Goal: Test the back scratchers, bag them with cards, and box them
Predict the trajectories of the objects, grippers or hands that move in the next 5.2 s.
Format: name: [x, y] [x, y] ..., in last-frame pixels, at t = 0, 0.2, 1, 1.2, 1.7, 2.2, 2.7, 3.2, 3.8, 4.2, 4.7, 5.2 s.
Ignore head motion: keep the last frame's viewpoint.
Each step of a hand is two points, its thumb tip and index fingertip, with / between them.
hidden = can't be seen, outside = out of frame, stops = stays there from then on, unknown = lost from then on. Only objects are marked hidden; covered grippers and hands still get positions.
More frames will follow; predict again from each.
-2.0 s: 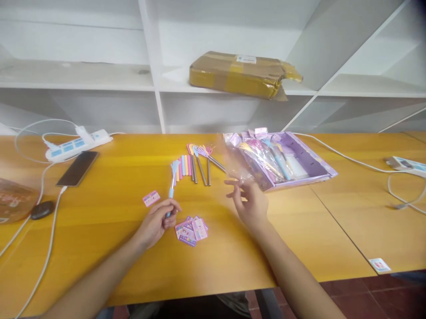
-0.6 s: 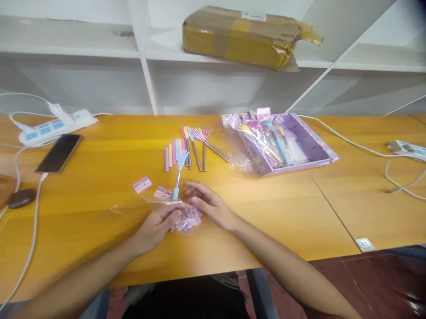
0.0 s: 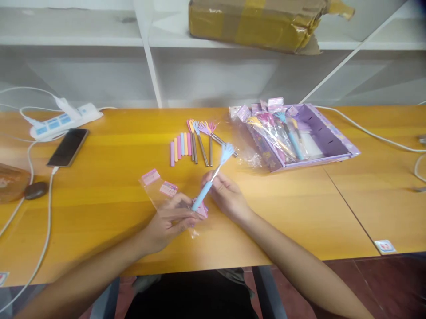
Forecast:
blue back scratcher: [212, 179] [231, 165] [195, 195] [196, 195] [202, 186] [209, 191] [228, 175] [214, 182] [209, 189] [214, 183] [214, 209] [217, 188]
clear plastic bag: [166, 202] [154, 189] [141, 183] [142, 183] [151, 181] [161, 185] [138, 193] [128, 202] [110, 186] [121, 182] [145, 182] [135, 233]
left hand: [195, 219]/[204, 219] [171, 193]/[176, 192] [158, 181]/[152, 184] [160, 181]/[154, 184] [161, 185]/[157, 186] [183, 215]/[180, 209] [139, 212]/[148, 191] [180, 196]/[180, 197] [163, 181]/[162, 186] [162, 179]/[165, 182] [181, 203]/[186, 200] [173, 202]/[173, 191]
right hand: [213, 178]/[206, 182] [230, 168]/[223, 172] [203, 199]/[193, 196] [203, 199]/[194, 197] [209, 190]/[199, 193] [208, 198]/[194, 191] [211, 184]/[214, 187] [209, 191]/[202, 195] [211, 192]/[210, 200] [216, 186]/[214, 195] [207, 204]/[202, 203] [206, 196]/[211, 207]

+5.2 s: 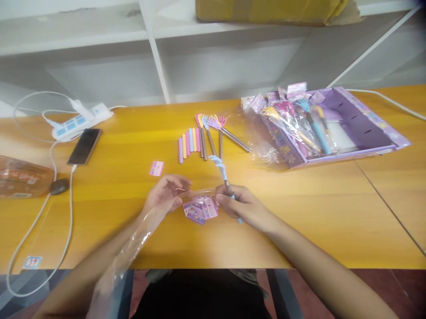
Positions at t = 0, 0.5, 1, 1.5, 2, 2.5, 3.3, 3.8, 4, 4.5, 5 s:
blue back scratcher: [227, 186] [223, 185] [222, 187] [222, 187] [220, 189] [214, 192] [188, 190] [177, 181] [179, 184] [170, 187] [163, 178]
clear plastic bag: [144, 230] [162, 203] [156, 210] [153, 208] [159, 211] [186, 204] [145, 184] [157, 176] [164, 178] [163, 183] [163, 178]
left hand: [181, 200]/[181, 189] [173, 176]/[179, 179] [168, 173]/[172, 178] [166, 172]/[170, 178] [176, 180]/[181, 181] [188, 192]/[189, 186] [185, 187]/[184, 188] [169, 174]/[171, 177] [176, 179]/[178, 183] [196, 205]/[199, 204] [185, 192]/[185, 192]
right hand: [216, 195]/[220, 205] [226, 187]/[229, 197] [224, 188]/[230, 197] [224, 188]/[229, 197] [222, 190]/[226, 198] [216, 195]/[214, 199] [208, 201]/[213, 210] [218, 193]/[212, 190] [217, 196]/[214, 194] [202, 212]/[203, 203] [213, 210]/[205, 192]

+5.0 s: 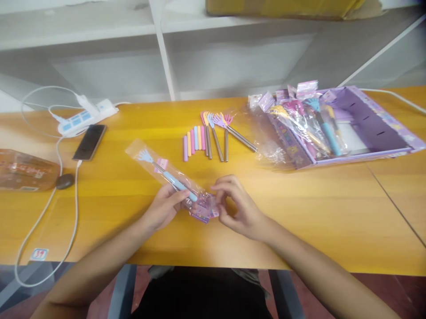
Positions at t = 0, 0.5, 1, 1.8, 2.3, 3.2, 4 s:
blue back scratcher: [168, 175] [179, 181] [180, 186] [181, 191] [202, 182] [200, 242] [196, 256]
clear plastic bag: [168, 175] [173, 173] [171, 176] [174, 182] [201, 179] [200, 237] [195, 245]
left hand: [191, 190]/[190, 190] [207, 209]/[207, 213] [212, 223]/[211, 215] [213, 228]/[215, 225] [204, 220]/[203, 228] [197, 195]/[193, 183] [192, 189]/[188, 184]
right hand: [218, 209]/[211, 191] [209, 217]/[209, 214] [207, 220]/[210, 209] [208, 219]/[221, 225] [213, 223]/[212, 232] [199, 251]/[208, 249] [219, 193]/[217, 194]

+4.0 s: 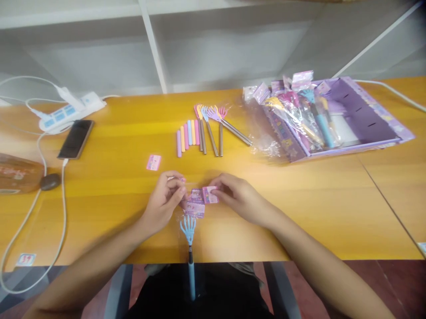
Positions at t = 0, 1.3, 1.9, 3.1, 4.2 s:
blue back scratcher: [190, 255] [200, 254] stops
clear plastic bag: [190, 244] [200, 244] [203, 244] [202, 245] [201, 248]
pink label card: [210, 195] [214, 188] [208, 196] [204, 204] [201, 210]
left hand: [185, 187]/[181, 181] [182, 196]/[205, 190] [179, 197]/[207, 191] [179, 198]/[205, 188] [202, 222]/[208, 202]
right hand: [213, 189]/[211, 190] [223, 189]/[215, 179] [217, 194]/[206, 190] [216, 209]/[200, 195] [208, 210]/[204, 209]

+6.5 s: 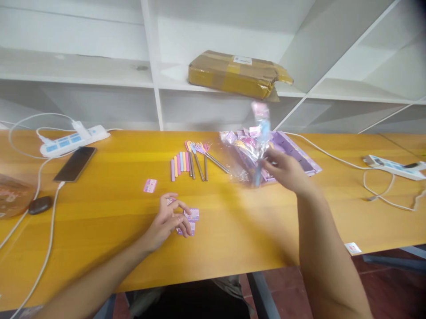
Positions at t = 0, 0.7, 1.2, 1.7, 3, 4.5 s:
purple-claw telescopic back scratcher: [213, 159] [213, 159] [213, 159] [221, 156] [242, 143] [220, 179]
purple handle grip: [172, 171] [172, 171] [172, 171] [172, 171] [168, 173] [185, 207]
left hand: [185, 214]/[178, 200] [182, 209]/[181, 206] [174, 202]/[172, 206] [181, 203]/[177, 204] [166, 180]/[166, 181] [181, 211]/[185, 210]

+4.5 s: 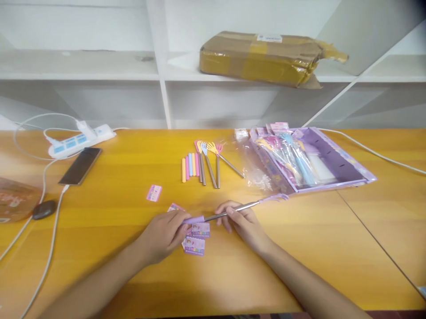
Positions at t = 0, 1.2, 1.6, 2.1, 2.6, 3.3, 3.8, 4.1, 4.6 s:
purple-claw telescopic back scratcher: [243, 206] [245, 213] [245, 216] [234, 223] [221, 219] [215, 224] [225, 220] [256, 240] [256, 250]
purple handle grip: [193, 221] [193, 227] [187, 231] [188, 237] [183, 231] [194, 233] [175, 230] hidden hidden
left hand: [187, 226]/[193, 223] [188, 233]/[201, 224] [187, 235]/[201, 224] [190, 238]/[194, 239] [189, 231]/[191, 234] [198, 239]/[202, 239] [173, 232]/[183, 222] [121, 250]/[141, 242] [136, 260]/[141, 249]
right hand: [226, 207]/[217, 214] [226, 214]/[214, 221] [224, 217]/[211, 222] [241, 212]/[219, 212] [241, 204]/[227, 215] [217, 215]/[211, 227] [250, 198]/[242, 212] [363, 206]/[370, 223] [347, 218]/[345, 222]

